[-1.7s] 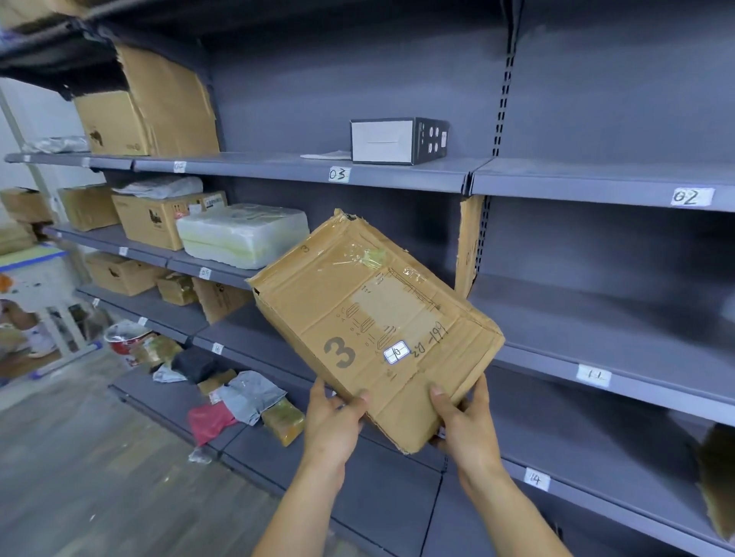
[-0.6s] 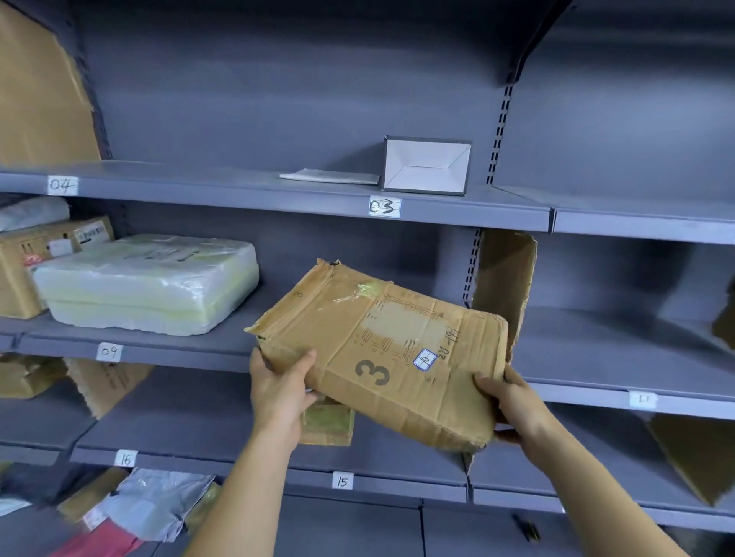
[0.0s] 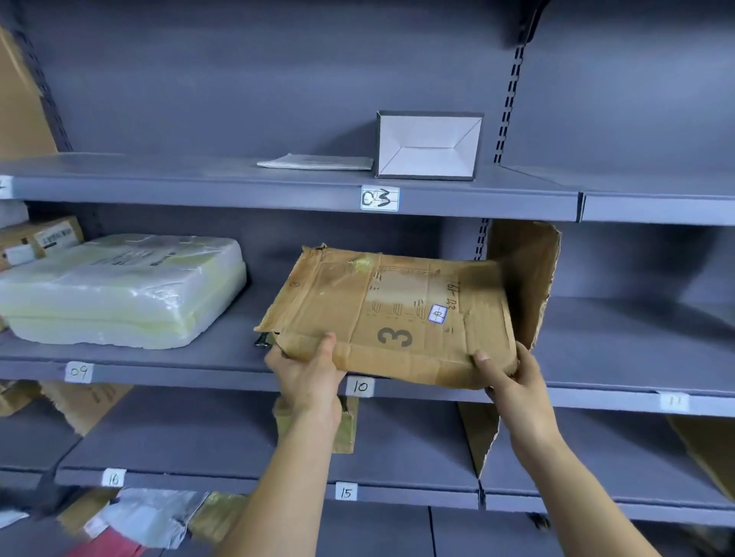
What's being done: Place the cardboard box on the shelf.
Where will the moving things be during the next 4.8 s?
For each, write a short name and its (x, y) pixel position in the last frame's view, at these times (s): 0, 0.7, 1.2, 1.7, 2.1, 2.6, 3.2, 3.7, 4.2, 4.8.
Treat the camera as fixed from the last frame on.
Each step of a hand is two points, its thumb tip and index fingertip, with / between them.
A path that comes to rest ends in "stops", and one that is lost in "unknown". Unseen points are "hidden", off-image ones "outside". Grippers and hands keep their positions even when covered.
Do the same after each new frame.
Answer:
left hand: (332, 332)/(295, 335) (339, 335)/(313, 326) (330, 337)/(301, 316) (328, 336)/(317, 334) (323, 337)/(312, 317) (328, 348)/(306, 320) (347, 393)/(330, 371) (373, 454)/(358, 431) outside/(411, 525) outside
right hand: (478, 348)/(496, 334) (493, 327)/(514, 331) (487, 324)/(513, 329) (481, 318)/(510, 322) (475, 313)/(505, 320) (477, 334)/(499, 337) (464, 382)/(469, 378) (457, 442)/(463, 454) outside outside

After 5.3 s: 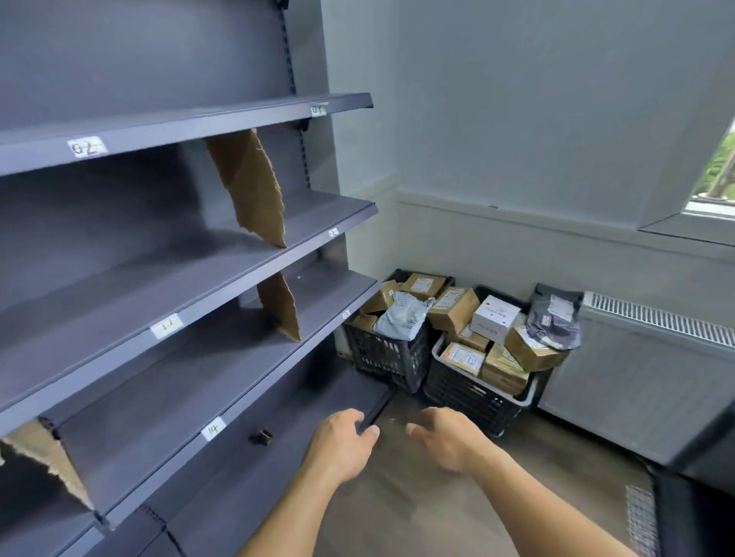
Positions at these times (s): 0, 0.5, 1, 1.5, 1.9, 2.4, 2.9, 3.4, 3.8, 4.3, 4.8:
small cardboard box labeled 15: (454, 309) (454, 309) (454, 309) (454, 309) (454, 309) (454, 308) (453, 303) (466, 265) (481, 225) (478, 199) (466, 201)
left hand: (374, 419)/(362, 406) (419, 343)/(411, 338) (442, 316)/(435, 315) (455, 294)/(447, 295) (447, 294)/(440, 295) (443, 304)/(438, 304) (441, 297)/(438, 297) (456, 264)/(452, 256) (467, 238)/(463, 220) (466, 219)/(463, 199) (454, 227)/(445, 204)
right hand: (408, 426)/(422, 426) (451, 353)/(464, 357) (471, 329)/(481, 335) (478, 304)/(485, 314) (466, 302)/(473, 309) (449, 302)/(457, 314) (456, 297)/(459, 300) (477, 260)/(478, 261) (480, 235)/(488, 225) (478, 218)/(487, 198) (467, 222)/(475, 199)

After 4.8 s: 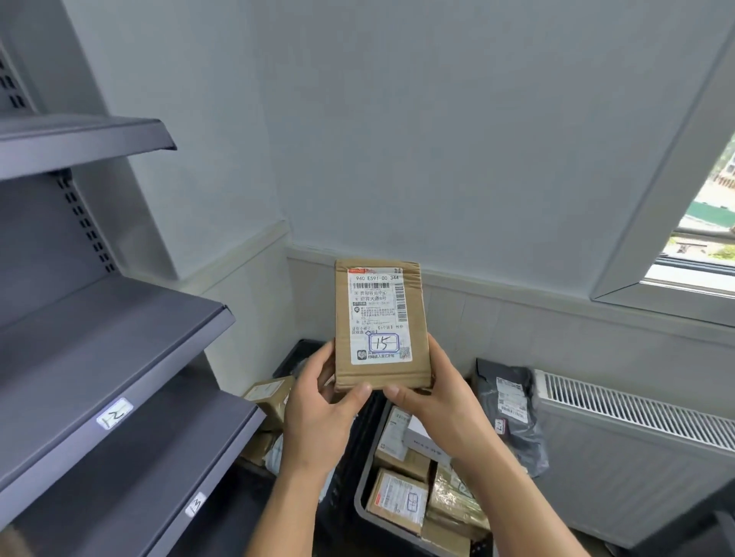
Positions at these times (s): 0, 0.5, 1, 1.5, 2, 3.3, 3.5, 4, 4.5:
small cardboard box labeled 15: (381, 324) (343, 387) outside hidden hidden hidden hidden hidden hidden
left hand: (365, 392)/(343, 343) (351, 477)/(310, 431) outside unknown
right hand: (388, 388)/(398, 337) (373, 462)/(375, 392) outside unknown

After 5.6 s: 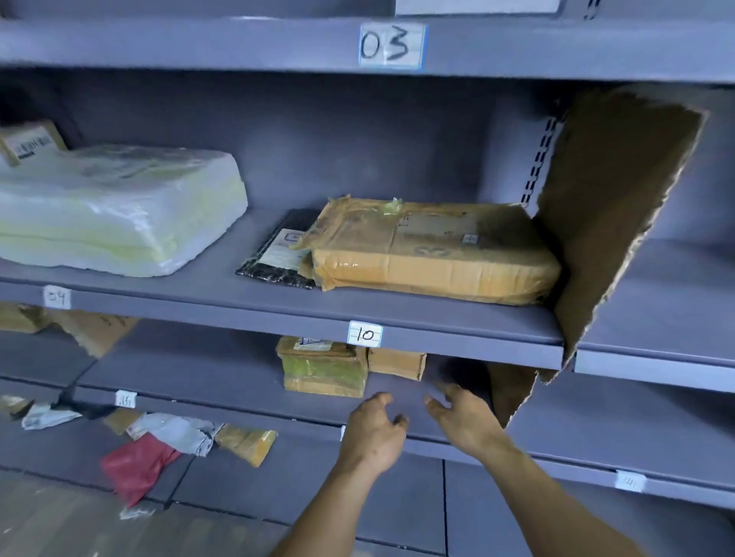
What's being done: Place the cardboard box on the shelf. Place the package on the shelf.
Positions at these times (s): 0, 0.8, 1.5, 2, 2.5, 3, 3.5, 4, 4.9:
left hand: (402, 410)/(389, 388) outside/(617, 551) outside outside outside outside outside outside outside
right hand: (427, 395)/(434, 389) outside outside outside outside outside outside outside outside

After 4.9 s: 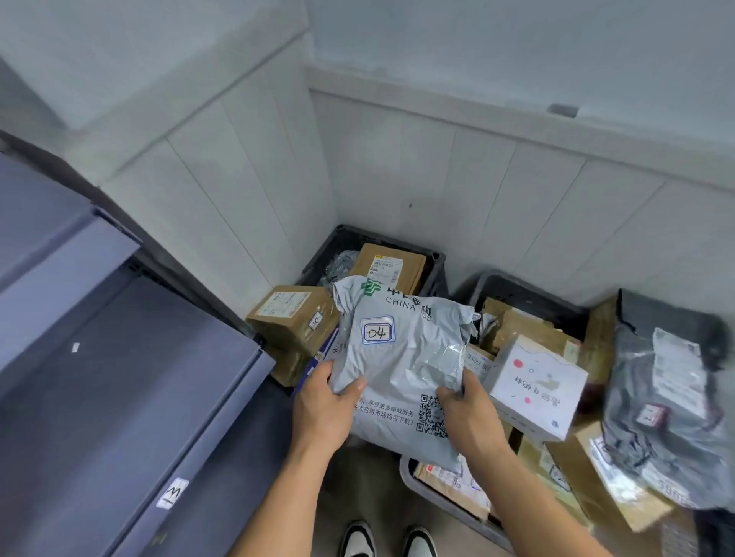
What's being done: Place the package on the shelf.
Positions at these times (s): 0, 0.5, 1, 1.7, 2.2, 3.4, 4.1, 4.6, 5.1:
gray plastic mailer labeled 04: (400, 365) (475, 349) outside hidden hidden hidden hidden hidden hidden
left hand: (362, 376)/(352, 372) (401, 402)/(389, 386) outside unknown
right hand: (445, 385)/(441, 377) (545, 390)/(574, 325) outside unknown

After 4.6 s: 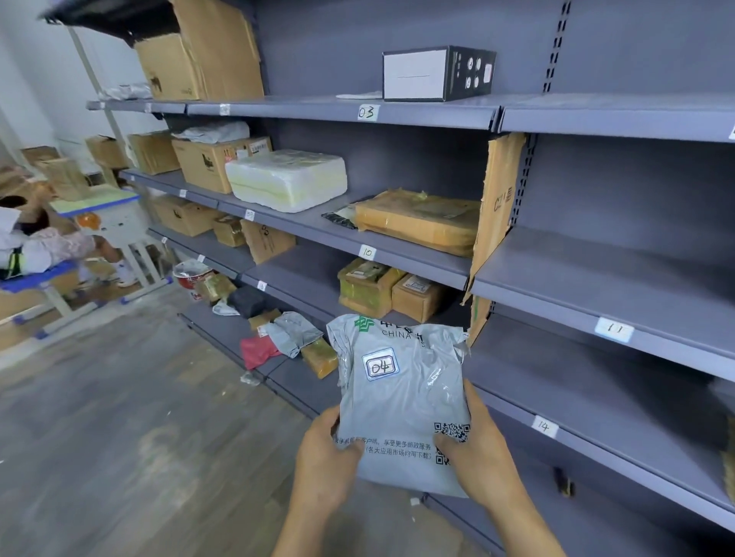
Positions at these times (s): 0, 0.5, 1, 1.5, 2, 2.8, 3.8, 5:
gray plastic mailer labeled 04: (401, 402) (348, 336) (280, 287) (251, 221) (236, 195) (194, 172) (235, 79) (260, 84)
left hand: (357, 448)/(362, 408) (306, 368)/(311, 336) (243, 315)/(248, 290) (221, 243)/(222, 222) (209, 216)/(211, 199) (174, 187)/(173, 172) (217, 72)/(218, 57) (242, 81)/(246, 86)
right hand: (441, 441)/(455, 374) (379, 371)/(397, 319) (306, 315)/(326, 269) (273, 243)/(287, 207) (255, 215)/(270, 186) (204, 192)/(224, 165) (252, 85)/(258, 83) (262, 87)/(288, 89)

